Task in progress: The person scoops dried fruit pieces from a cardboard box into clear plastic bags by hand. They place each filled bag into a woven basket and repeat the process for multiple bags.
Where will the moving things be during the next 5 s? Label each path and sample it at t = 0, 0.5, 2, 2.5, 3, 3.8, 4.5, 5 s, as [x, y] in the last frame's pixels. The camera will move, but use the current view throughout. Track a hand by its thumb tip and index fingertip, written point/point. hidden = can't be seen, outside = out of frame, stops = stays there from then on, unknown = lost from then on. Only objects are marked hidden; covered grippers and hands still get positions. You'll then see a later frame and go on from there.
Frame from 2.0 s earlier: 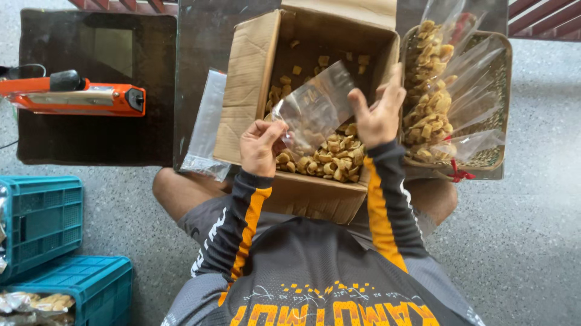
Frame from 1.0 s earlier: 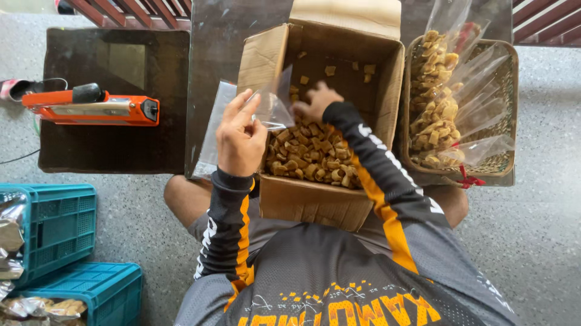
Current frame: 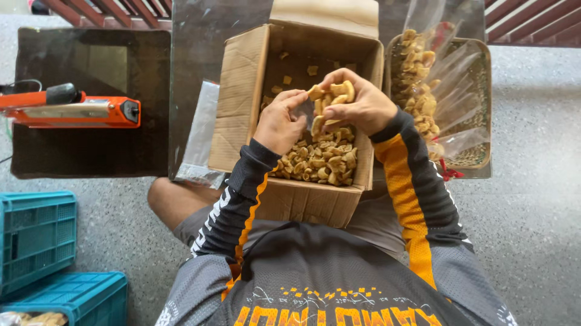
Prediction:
clear plastic bag: [304, 110] [309, 104] [293, 104] [316, 98] [297, 95] [310, 102] [311, 97] [309, 95]
handful of dried fruit pieces: hidden hidden [334, 119] [334, 77] hidden hidden hidden hidden
handful of dried fruit pieces: hidden hidden hidden hidden hidden [347, 89] [326, 92] [311, 77]
left hand: [302, 118]/[305, 93] [316, 116]/[312, 85] [290, 116]/[292, 99] [327, 106]/[318, 75] [296, 104]/[291, 71] [306, 116]/[312, 85] [314, 111]/[314, 79] [315, 107]/[313, 76]
right hand: [329, 111]/[325, 87] [325, 110]/[324, 79] [326, 125]/[327, 110] [322, 95]/[322, 56] [332, 82]/[331, 66] [343, 112]/[339, 81] [334, 92]/[327, 68] [335, 89]/[326, 66]

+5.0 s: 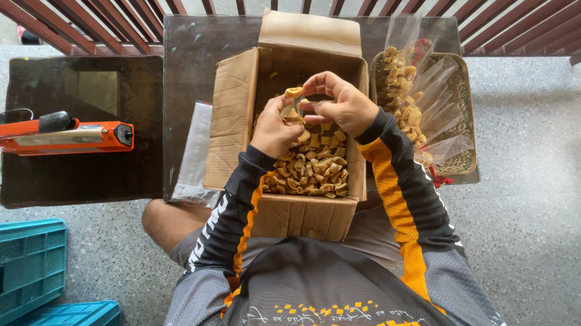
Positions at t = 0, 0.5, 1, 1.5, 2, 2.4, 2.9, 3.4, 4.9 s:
clear plastic bag: [295, 114] [301, 118] [320, 111] [326, 125] [299, 103] [283, 108] [300, 107] [307, 109] [467, 61]
left hand: [301, 125]/[298, 96] [295, 115]/[283, 87] [316, 145]/[311, 104] [310, 158]/[307, 111] [308, 134]/[297, 100] [293, 130]/[289, 102] [306, 137]/[299, 105] [312, 140]/[307, 103] [252, 137]/[252, 119]
right hand: [318, 108]/[308, 87] [316, 114]/[318, 109] [355, 101]/[355, 99] [351, 104]/[352, 100] [326, 70]/[324, 66] [316, 109]/[317, 91] [357, 74]/[347, 59] [359, 82]/[349, 63] [495, 51]/[496, 50]

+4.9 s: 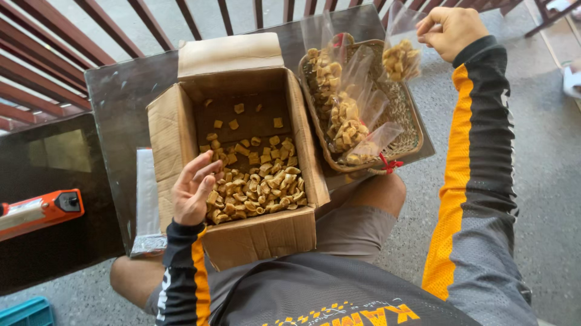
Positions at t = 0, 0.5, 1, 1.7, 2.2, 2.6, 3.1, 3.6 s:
left hand: [210, 178]/[207, 160] [140, 190]/[140, 184] [173, 221]/[175, 213] [174, 227]/[167, 214] [179, 226]/[174, 221] [175, 226]/[170, 214] [173, 228]/[171, 221] [175, 225]/[170, 210]
right hand: [423, 34]/[424, 34] [368, 24]/[366, 16] [342, 156]/[327, 141] [278, 179]/[271, 171] stops

